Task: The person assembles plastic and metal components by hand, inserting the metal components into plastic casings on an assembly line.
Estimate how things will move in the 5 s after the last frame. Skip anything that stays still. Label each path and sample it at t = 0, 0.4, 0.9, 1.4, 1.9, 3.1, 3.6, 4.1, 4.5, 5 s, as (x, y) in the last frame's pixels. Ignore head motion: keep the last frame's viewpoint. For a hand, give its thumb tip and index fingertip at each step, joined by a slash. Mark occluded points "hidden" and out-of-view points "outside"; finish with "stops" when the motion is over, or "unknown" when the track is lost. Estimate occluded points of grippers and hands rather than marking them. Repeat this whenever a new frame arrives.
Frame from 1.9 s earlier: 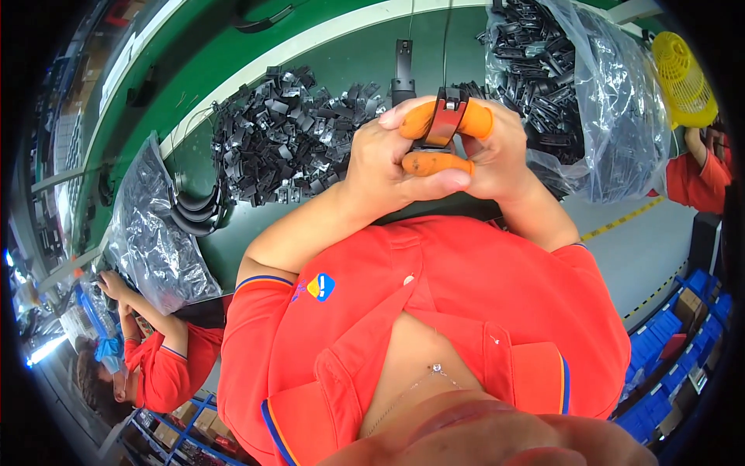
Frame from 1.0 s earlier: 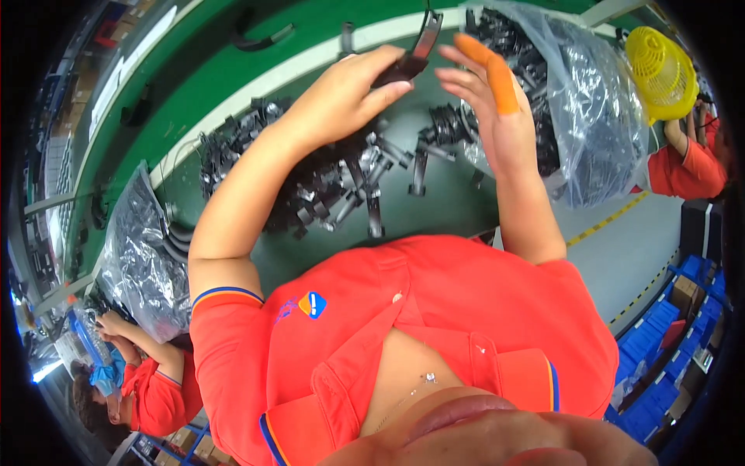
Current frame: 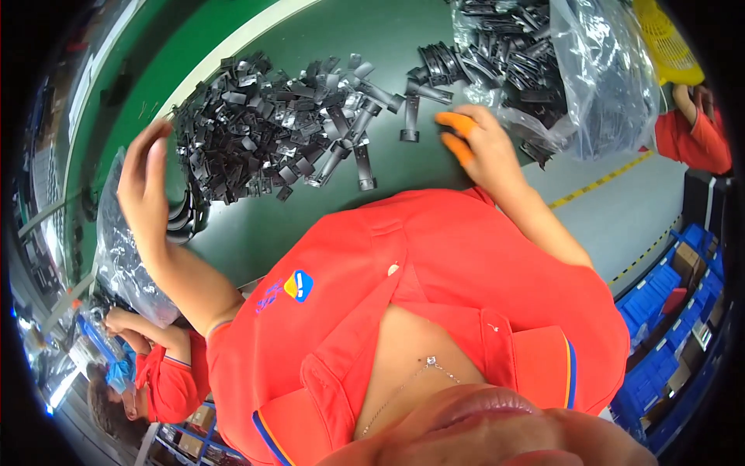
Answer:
black headband with metal sliders: (168, 237) (168, 237) (168, 237) (168, 237) (180, 231) (278, 119) (293, 127) (297, 124) (295, 104) (296, 106)
long black plastic casing: hidden hidden hidden (392, 42) (344, 54) (310, 42) (321, 51) (316, 58) (313, 57) (320, 80)
left hand: (160, 141)/(163, 123) (192, 186)/(195, 171) (389, 151)/(407, 131) (238, 164)/(220, 149) (166, 221)/(162, 235) (234, 79)/(272, 49) (258, 78)/(296, 58) (260, 75)/(289, 66) (258, 78)/(286, 69) (296, 91)/(314, 99)
right hand: (447, 136)/(442, 117) (515, 161)/(530, 147) (424, 129)/(415, 101) (398, 44)/(392, 26) (355, 60)/(340, 40) (329, 35)/(317, 27) (355, 16)/(316, 39) (358, 24)/(341, 26) (358, 26)/(328, 27) (348, 40)/(311, 59)

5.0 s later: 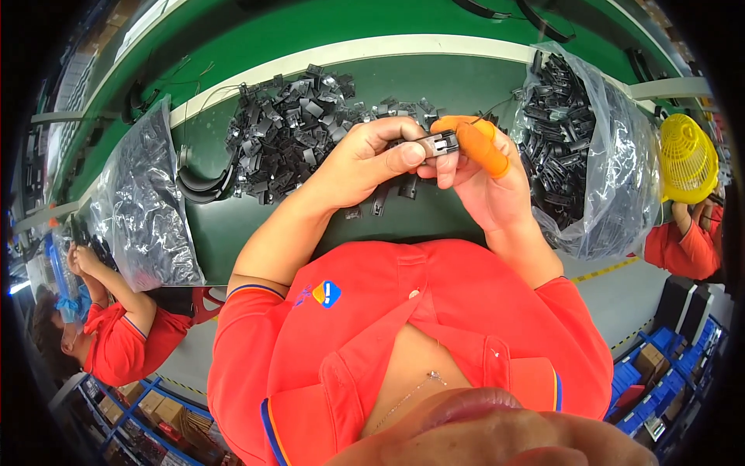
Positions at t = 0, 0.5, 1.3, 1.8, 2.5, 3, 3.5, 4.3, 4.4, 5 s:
black headband with metal sliders: (404, 154) (420, 176) (377, 166) (357, 183) (401, 134) (416, 131) (438, 137) (468, 167) stops
small black plastic cover: hidden hidden hidden (425, 169) (423, 129) hidden hidden hidden hidden hidden
left hand: (421, 146)/(423, 156) (445, 175)/(441, 149) (381, 121)/(406, 109) (321, 116)/(362, 78) (416, 143)/(409, 104) (431, 158)/(430, 124) (439, 141)/(447, 123) (469, 220)/(465, 169) (467, 225)/(470, 176) (464, 183)/(463, 161)
right hand: (477, 126)/(438, 123) (465, 126)/(455, 125) (461, 142)/(452, 128) (437, 183)/(432, 165) (444, 131)/(445, 109) (430, 134)/(418, 106) (447, 129)/(433, 106) (433, 193)/(434, 155) (435, 191)/(436, 152) (470, 150)/(447, 121)

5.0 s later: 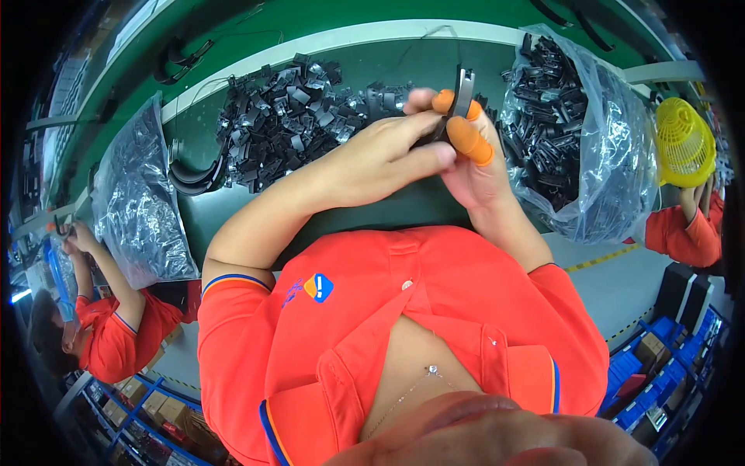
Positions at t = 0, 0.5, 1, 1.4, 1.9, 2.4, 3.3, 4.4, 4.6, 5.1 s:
black headband with metal sliders: (440, 130) (404, 141) (421, 30) outside stops
black headband with metal sliders: (163, 72) (163, 72) (163, 72) (191, 20) hidden (388, 135) (398, 163) (403, 128) (400, 123) (412, 146)
long black plastic casing: hidden hidden hidden (442, 110) (493, 71) (434, 101) (440, 114) (431, 124) (432, 126) (438, 139)
left hand: (452, 158)/(451, 138) (437, 152)/(439, 136) outside (200, 13)/(185, 20) outside (377, 86)/(410, 81) (397, 101)/(420, 107) (407, 114)/(407, 129) (416, 126)/(407, 127) (411, 159)/(431, 127)
right hand: (456, 124)/(433, 97) (465, 118)/(440, 95) (503, 107)/(506, 84) (456, 121)/(454, 99) (493, 96)/(501, 84) (465, 101)/(457, 84) (485, 93)/(456, 82) (473, 111)/(432, 101) (455, 116)/(431, 109) (458, 116)/(447, 111)

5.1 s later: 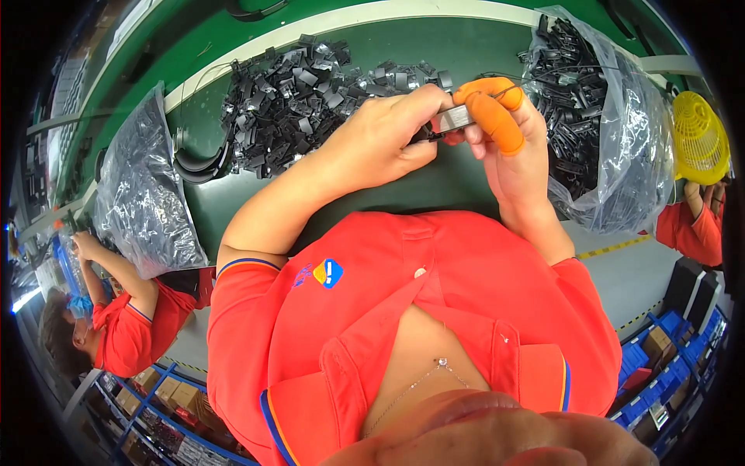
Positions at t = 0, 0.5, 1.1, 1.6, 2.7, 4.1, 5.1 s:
black headband with metal sliders: (426, 130) (383, 95) (365, 67) (422, 93) (463, 108) (479, 126) outside
small black plastic cover: hidden hidden (467, 78) (452, 98) hidden hidden hidden
left hand: (425, 143)/(446, 110) (363, 78)/(401, 69) (349, 57)/(375, 27) (431, 105)/(427, 66) (458, 129)/(465, 107) (495, 169)/(493, 126) outside
right hand: (475, 99)/(463, 94) (485, 59)/(463, 52) (476, 80)/(473, 75) (470, 105)/(477, 80) (463, 111)/(447, 83) (484, 111)/(470, 90) (486, 96)/(486, 67)

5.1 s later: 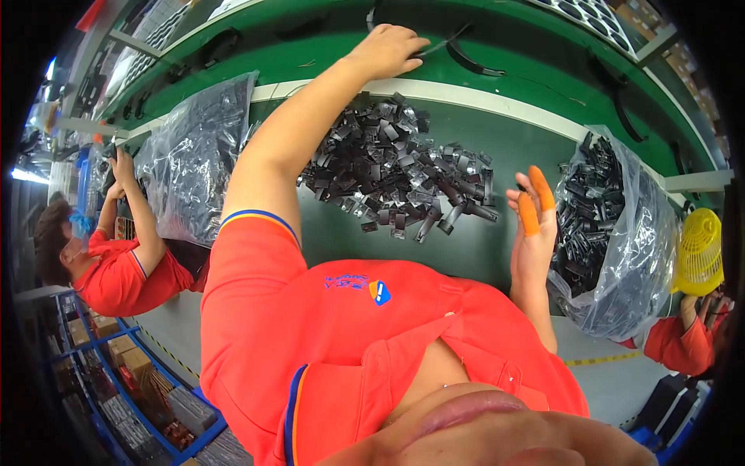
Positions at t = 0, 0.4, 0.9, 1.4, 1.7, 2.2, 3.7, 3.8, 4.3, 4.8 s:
black headband with metal sliders: (390, 37) (429, 44) stops
black headband with metal sliders: (300, 28) (300, 28) (291, 5) (448, 136) (465, 154) (450, 193) (463, 217) (470, 213) (478, 200) (469, 220)
long black plastic casing: hidden hidden hidden hidden (559, 203) (519, 190) (510, 189) (508, 190) (508, 203) (495, 218)
left hand: (416, 56)/(419, 43) (313, 20)/(296, 18) outside (443, 163)/(478, 152) (472, 162)/(464, 99) (470, 148)/(492, 154) (485, 183)/(493, 185) (480, 176)/(488, 177) (493, 196)/(483, 200) (476, 232)/(492, 217)
right hand: (526, 196)/(533, 171) (535, 220)/(542, 201) (525, 198)/(527, 180) (494, 189)/(505, 176) (574, 185)/(572, 174) (544, 191)/(540, 179) (542, 186)/(529, 180) (544, 193)/(523, 179) (535, 199)/(509, 186) (517, 201)/(508, 198)

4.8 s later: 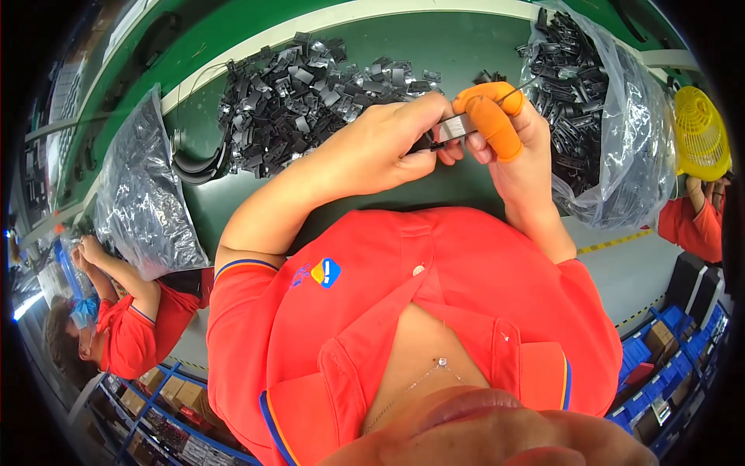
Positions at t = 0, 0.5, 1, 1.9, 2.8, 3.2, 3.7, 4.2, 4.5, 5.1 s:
black headband with metal sliders: (426, 140) (420, 173) (330, 147) (423, 108) (442, 112) (454, 124) (438, 121) (415, 23) outside outside
left hand: (435, 155)/(450, 132) (415, 155)/(445, 156) (207, 93)/(245, 30) (428, 121)/(429, 76) (441, 122)/(452, 109) (481, 183)/(474, 126) (487, 184)/(483, 142) (434, 50)/(437, 25) outside (226, 19)/(218, 18)
right hand: (475, 104)/(463, 102) (505, 84)/(460, 95) (454, 86)/(444, 73) (443, 113)/(452, 86) (443, 124)/(432, 81) (439, 148)/(441, 104) (445, 160)/(444, 131) (504, 75)/(511, 36) (503, 90)/(513, 61) (486, 108)/(487, 80)

